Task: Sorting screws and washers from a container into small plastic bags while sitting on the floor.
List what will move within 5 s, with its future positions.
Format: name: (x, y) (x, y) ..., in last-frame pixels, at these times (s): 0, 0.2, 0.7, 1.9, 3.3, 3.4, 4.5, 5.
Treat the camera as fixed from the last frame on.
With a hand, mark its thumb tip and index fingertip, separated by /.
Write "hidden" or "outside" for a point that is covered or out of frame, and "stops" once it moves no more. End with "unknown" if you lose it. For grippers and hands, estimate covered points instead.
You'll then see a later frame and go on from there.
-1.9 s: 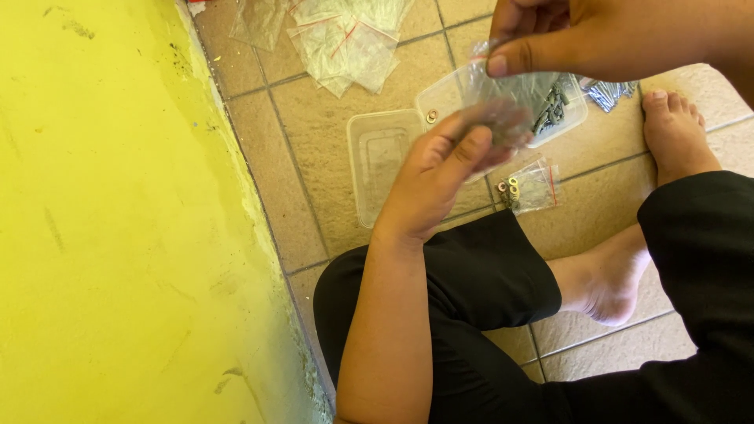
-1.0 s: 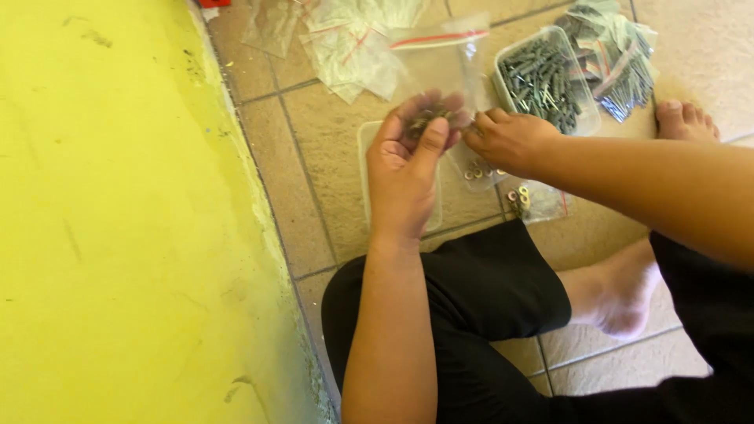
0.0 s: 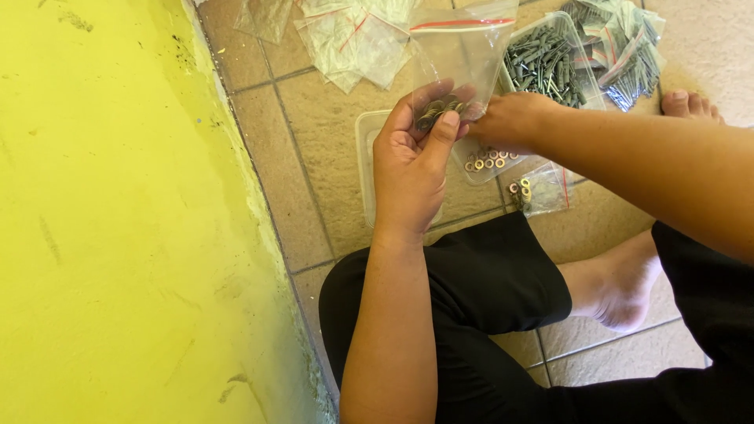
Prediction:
clear zip bag of washers: (459, 67) (463, 67) (466, 70) (468, 67) (481, 67) stops
left hand: (456, 112)/(446, 80) (460, 119)/(452, 85) (459, 122)/(452, 86) (462, 134)/(462, 86) (467, 133)/(468, 84) stops
right hand: (490, 135)/(485, 140) (498, 145)/(485, 139) (491, 147)/(484, 140) (488, 163)/(482, 159) (483, 166)/(478, 159) (482, 169)/(477, 161) stops

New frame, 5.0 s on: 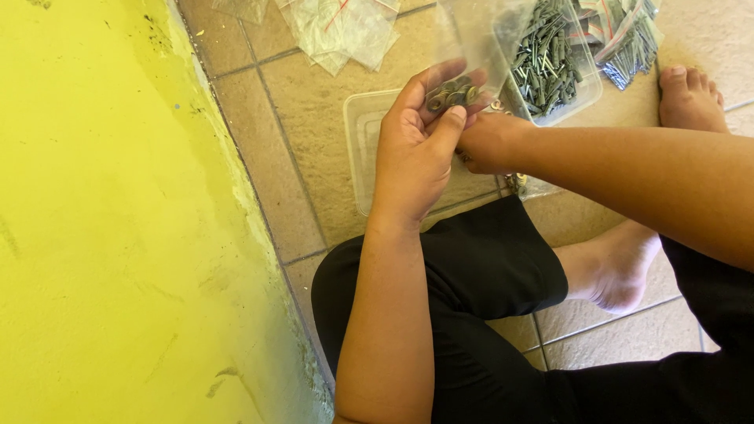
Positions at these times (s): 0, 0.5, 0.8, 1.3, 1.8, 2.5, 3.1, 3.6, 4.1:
clear zip bag of washers: (478, 49) (481, 50) (483, 50) (480, 54) (478, 57) (478, 59) (477, 60) (481, 59) (489, 70)
left hand: (461, 117)/(460, 64) (463, 120)/(463, 66) (463, 121)/(464, 66) (463, 122)/(464, 67) (460, 122)/(460, 68) (459, 123)/(460, 71) (462, 121)/(462, 69) (463, 124)/(463, 72) (461, 101)/(469, 88)
right hand: (476, 162)/(468, 151) (476, 163)/(478, 154) (479, 164)/(478, 153) (476, 162)/(477, 153) (477, 159)/(481, 151) (473, 145)/(479, 141) (476, 142)/(483, 139) (481, 125)/(490, 124) (673, 77)/(673, 81)

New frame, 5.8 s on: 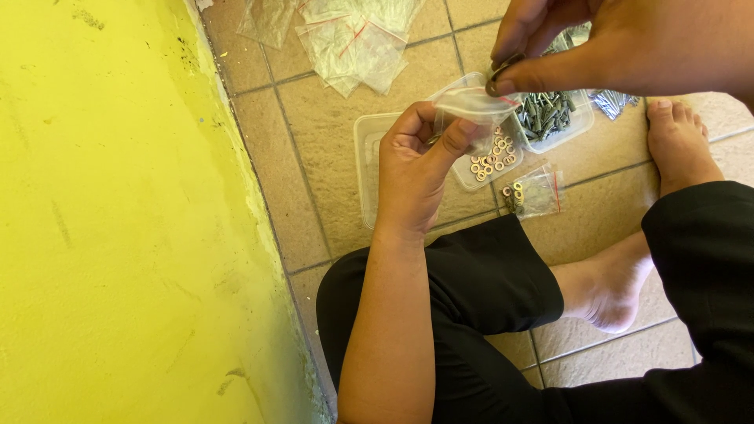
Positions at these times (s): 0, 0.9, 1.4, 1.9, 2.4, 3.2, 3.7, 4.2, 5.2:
clear zip bag of washers: (476, 115) (476, 128) (475, 119) (461, 86) (489, 78) (486, 72) (484, 69) (538, 111) (521, 189)
small bunch of metal washers: (503, 66) (486, 87) hidden hidden hidden hidden hidden hidden hidden
left hand: (467, 128)/(457, 118) (465, 129)/(466, 109) (454, 123)/(465, 96) (453, 120)/(446, 89) (474, 132)/(466, 97) (468, 128)/(457, 99) (465, 123)/(451, 90) (449, 138)/(445, 98) (463, 136)/(466, 109)
right hand: (517, 90)/(512, 58) (505, 105)/(490, 78) (494, 81)/(481, 76) (657, 100)/(653, 104) (618, 105)/(616, 106) (514, 52)/(545, 54) unknown

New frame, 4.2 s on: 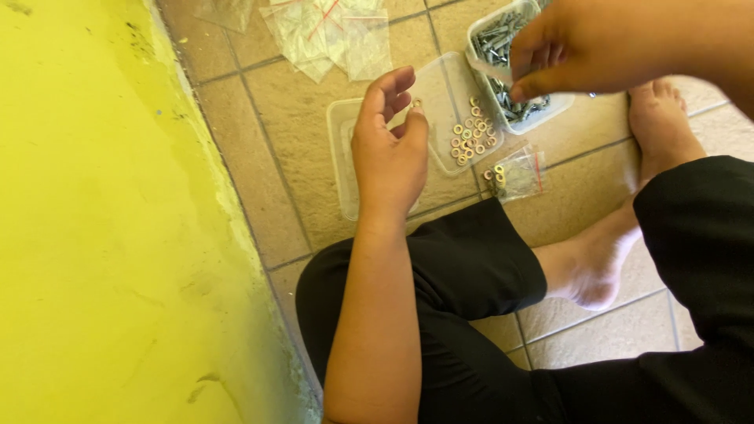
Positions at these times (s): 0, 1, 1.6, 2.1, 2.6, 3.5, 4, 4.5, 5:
clear zip bag of washers: (512, 85) (495, 169) stops
clear zip bag with red strip: (368, 46) (368, 46) (368, 46) (368, 46) (388, 31) (415, 88) (418, 97) (382, 95) (368, 94)
left hand: (418, 117)/(411, 73) (432, 114)/(434, 84) (408, 102)/(402, 67) (345, 93)/(339, 64) (375, 94)/(337, 56) (424, 93)/(403, 89) (471, 115)/(384, 44) (426, 96)/(354, 46) (405, 95)/(341, 47)
right hand: (526, 95)/(530, 87) (581, 191)/(589, 183) (421, 76)/(400, 59) (417, 93)/(383, 72) (407, 21)/outside (442, 94)/(444, 79) (449, 78)/(451, 74) (454, 62)/(437, 42) (429, 108)/(429, 101)

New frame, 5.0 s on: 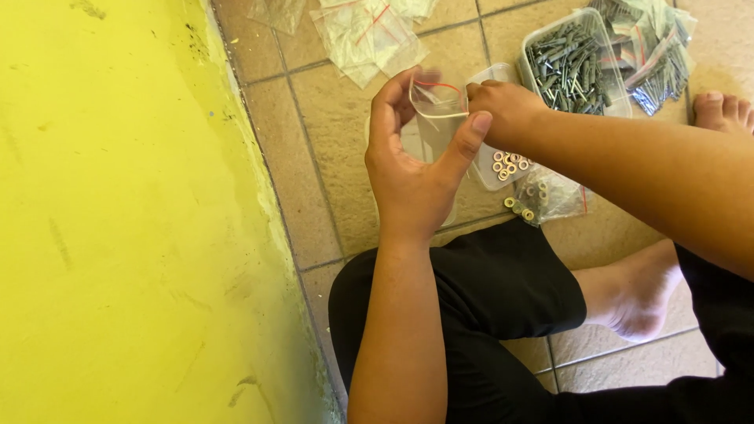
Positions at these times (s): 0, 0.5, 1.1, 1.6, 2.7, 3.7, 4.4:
clear zip bag with red strip: (439, 120) (450, 122) (460, 124) (473, 135) (476, 128) (497, 135) (495, 138)
left hand: (483, 126)/(419, 72) (490, 124)/(433, 75) (499, 134)/(444, 75) (506, 147)/(460, 87) (504, 137)/(485, 83) (509, 152)/(498, 90) (507, 154)/(497, 92)
right hand: (479, 128)/(479, 121) (478, 134)/(482, 128) (471, 134)/(471, 129) (510, 103)/(509, 95) (527, 91)/(514, 74) (508, 162)/(511, 146) (506, 157)/(510, 147)

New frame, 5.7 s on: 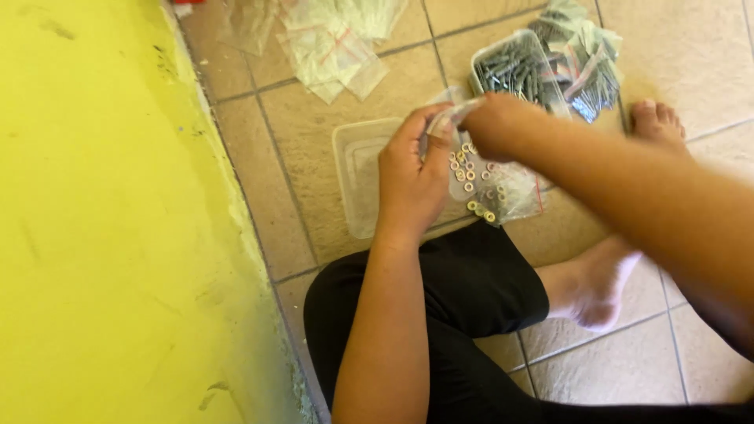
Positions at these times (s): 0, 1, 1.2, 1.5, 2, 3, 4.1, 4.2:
clear zip bag with red strip: (449, 125) (478, 141) (476, 141) (477, 146) (478, 150) (485, 153) stops
small bunch of metal washers: hidden hidden hidden hidden (469, 178) (517, 120) (509, 132) (505, 135)
left hand: (444, 122)/(455, 111) (477, 148)/(478, 132) (474, 149)/(478, 135) (477, 150)/(480, 141) (478, 152)/(480, 145) (488, 157)/(474, 153) (485, 157)/(483, 147) (485, 158)/(482, 149)
right hand: (485, 141)/(481, 138) (460, 184)/(463, 179) (460, 184)/(466, 174) (465, 183)/(472, 172) (459, 182)/(467, 178) (519, 134)/(527, 123) (521, 142)/(523, 122) (521, 143)/(519, 124)

